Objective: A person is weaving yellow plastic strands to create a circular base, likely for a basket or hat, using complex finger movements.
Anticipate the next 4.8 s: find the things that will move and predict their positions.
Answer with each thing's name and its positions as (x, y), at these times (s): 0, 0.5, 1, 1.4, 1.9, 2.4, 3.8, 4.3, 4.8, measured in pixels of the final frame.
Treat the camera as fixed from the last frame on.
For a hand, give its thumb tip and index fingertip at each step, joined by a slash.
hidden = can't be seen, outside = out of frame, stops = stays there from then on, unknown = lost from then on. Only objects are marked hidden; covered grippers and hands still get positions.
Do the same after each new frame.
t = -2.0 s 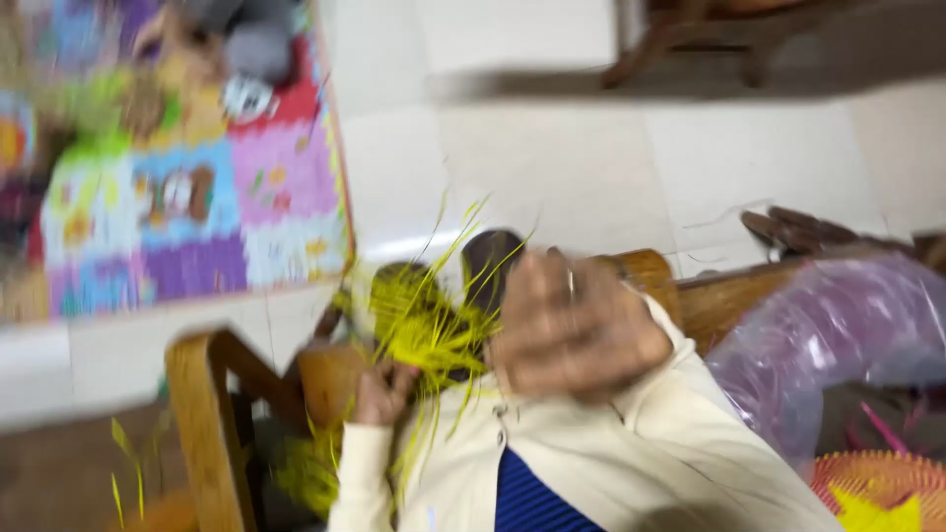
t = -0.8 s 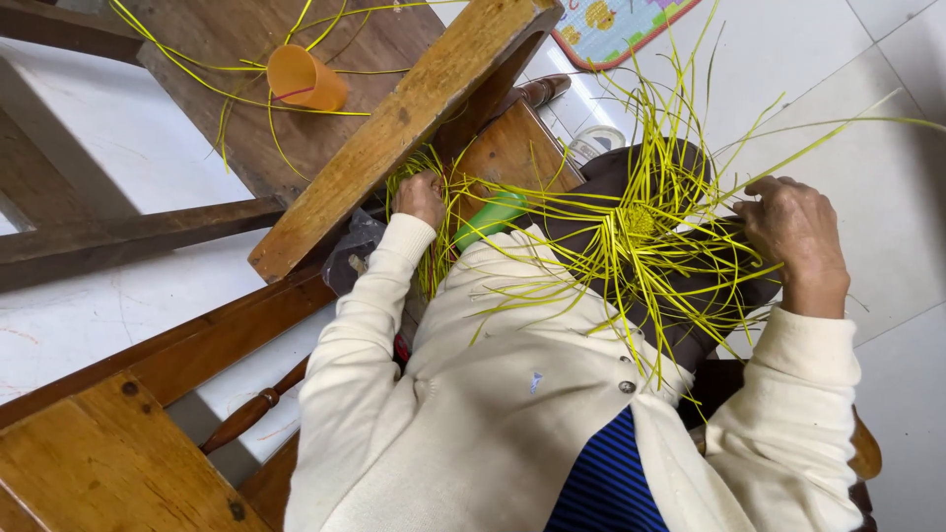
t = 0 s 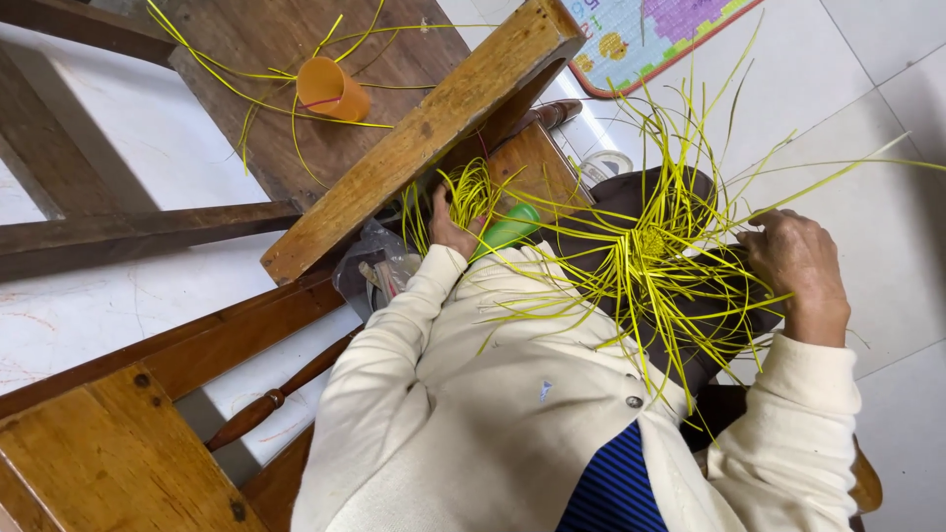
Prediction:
long yellow plastic strand: hidden hidden hidden hidden hidden hidden (786, 214) (841, 143) (878, 159)
bundle of spare yellow strands: (455, 199) (458, 202) (460, 200) (461, 199) (462, 200) (463, 198) (561, 275) stops
left hand: (481, 218)/(449, 183) (463, 228)/(464, 197) (469, 215)/(473, 192) (469, 215)/(475, 195) (472, 219)/(470, 196) (478, 210)/(482, 205) (783, 215)/(795, 212) (627, 76)/(628, 96) (572, 120)/(582, 115)
right hand: (747, 238)/(752, 235) (744, 239)/(755, 236) (743, 238)/(750, 230) (742, 238)/(754, 233) (742, 239)/(747, 223) (746, 237)/(748, 220) (775, 241)/(763, 228) outside outside

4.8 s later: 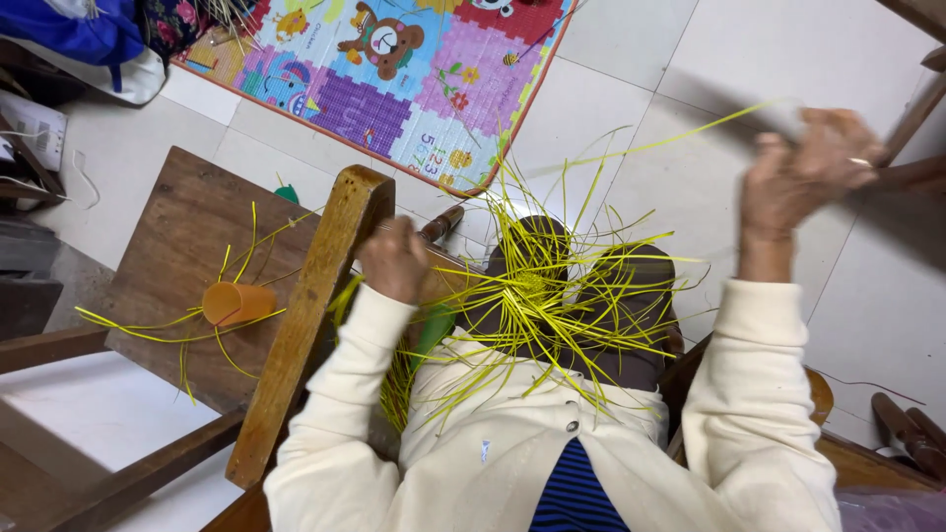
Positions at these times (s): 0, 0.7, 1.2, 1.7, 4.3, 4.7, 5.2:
long yellow plastic strand: (606, 157) (544, 243) (564, 191) (645, 247) (453, 179) (528, 218) (500, 202)
left hand: (408, 234)/(412, 228) (515, 271)/(523, 270) (278, 226)/(295, 221) (257, 213)/(258, 203) (2, 226)/(19, 230) (493, 200)/(485, 195) (454, 179)/(449, 178)
right hand: (769, 142)/(799, 119) (563, 229)/(558, 227) (832, 173)/(831, 177) (943, 175)/outside (837, 153)/(826, 170) (573, 205)/(566, 208) (560, 226)/(552, 228)

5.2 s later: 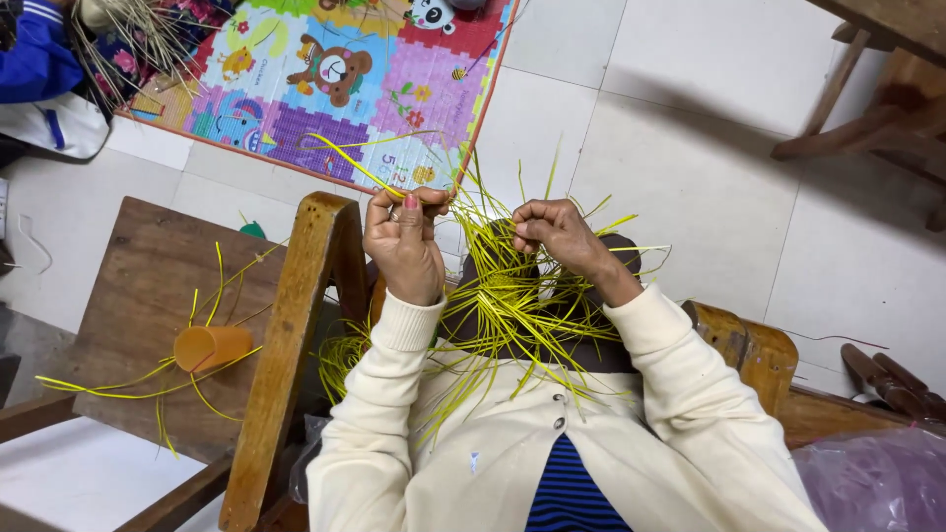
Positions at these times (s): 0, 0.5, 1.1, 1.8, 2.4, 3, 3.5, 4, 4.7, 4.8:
long yellow plastic strand: (458, 211) (462, 224) (453, 248) (589, 226) (448, 267) (556, 293) (500, 285) (490, 281) (505, 279) (504, 278)
left hand: (408, 195)/(404, 194) (193, 286)/(224, 299) (200, 367)/(217, 362) (293, 297)/(277, 306) (338, 254)/(348, 250) (557, 300)/(565, 300) (484, 281)/(486, 275) (462, 259)/(470, 252) (494, 281)/(506, 296) (502, 288)/(514, 301)
right hand: (520, 228)/(513, 230) (683, 151)/(676, 145) (693, 168)/(691, 169) (914, 188)/(913, 183) outside (569, 292)/(548, 273) (519, 299)/(494, 277) (525, 298)/(493, 278) (509, 245)/(511, 252) (496, 249)/(505, 255)

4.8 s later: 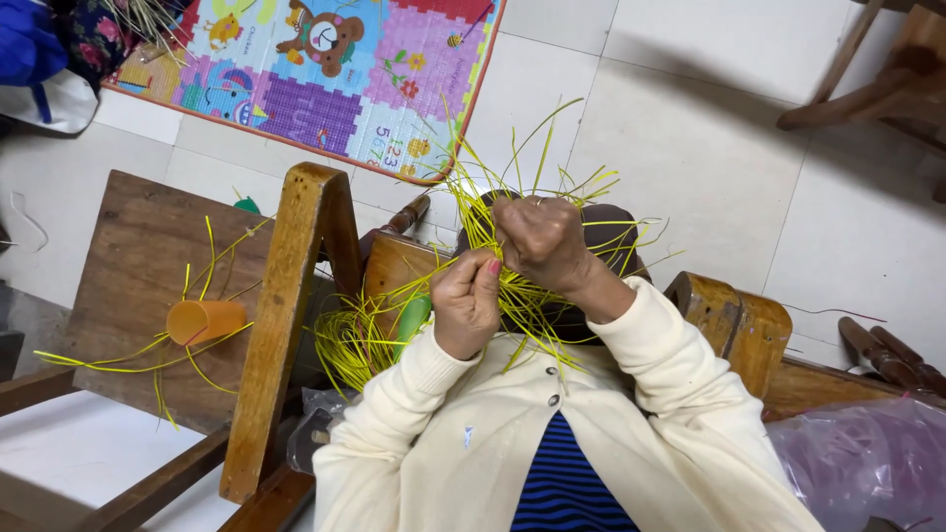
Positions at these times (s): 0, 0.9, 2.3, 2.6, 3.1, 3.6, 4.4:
long yellow plastic strand: (494, 248) (490, 223) (426, 267) (477, 195) (463, 188) (487, 184) (467, 226)
left hand: (492, 258)/(504, 271) (478, 229)/(489, 217) (331, 260)/(318, 251) (479, 198)/(477, 194) (444, 186)/(441, 185) (483, 189)/(483, 187) (415, 257)/(426, 258)
right hand: (486, 218)/(495, 225) (505, 214)/(483, 211) (581, 141)/(568, 131) (498, 196)/(494, 197) (504, 195)/(498, 197) (495, 198)/(492, 198) (561, 155)/(552, 162)

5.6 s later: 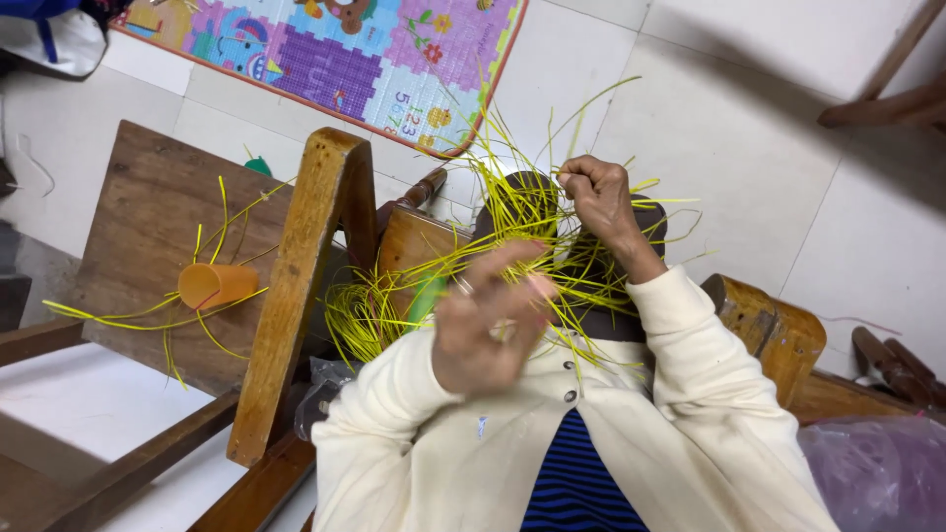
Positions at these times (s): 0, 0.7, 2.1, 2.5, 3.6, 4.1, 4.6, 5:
long yellow plastic strand: (510, 251) hidden (544, 246) (547, 259) (59, 302) (258, 349) stops
left hand: (542, 308)/(542, 282) (583, 520)/(615, 520) (515, 260)/(530, 253) (530, 274)/(537, 274) outside unknown
right hand: (566, 176)/(559, 184) (560, 187)/(556, 196) (555, 186)/(550, 194) (554, 187)/(549, 195) (559, 187)/(554, 192) (559, 190)/(554, 195) (534, 216)/(529, 214) (521, 224)/(510, 227)

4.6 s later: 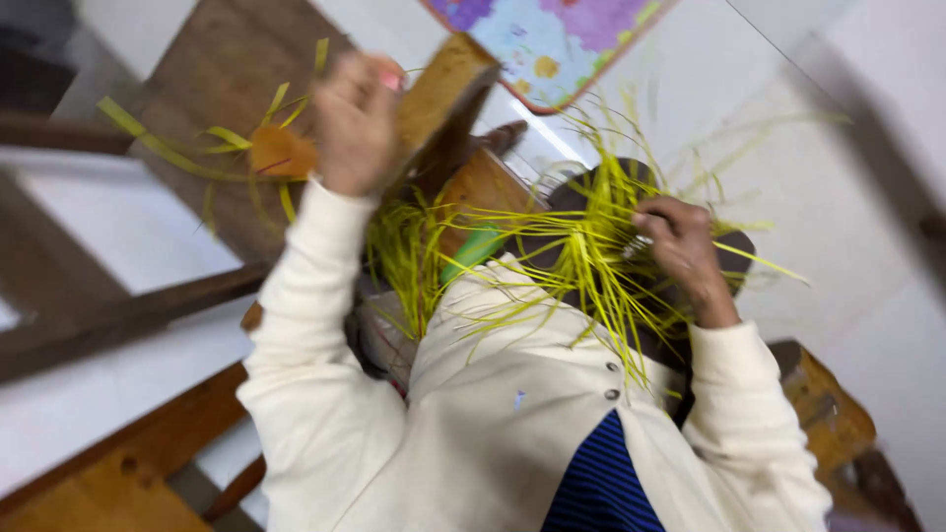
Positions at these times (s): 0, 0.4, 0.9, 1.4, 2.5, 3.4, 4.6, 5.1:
woven yellow base with loose spokes: (603, 233) (595, 239) (576, 239) (574, 240) (568, 249) (567, 256) (580, 259) (585, 257)
left hand: (385, 80)/(396, 92) (596, 207)/(613, 206) (572, 214)/(570, 213) (571, 215)/(569, 220) (558, 231)/(568, 235) (559, 237)/(570, 240) (563, 239)/(570, 240) (567, 240)/(571, 243)
right hand: (638, 214)/(633, 210) (623, 217)/(609, 216) (603, 214)/(595, 216) (599, 220)/(594, 219) (587, 231)/(580, 211) (586, 226)/(578, 216) (710, 245)/(694, 240) (800, 341)/(832, 380)

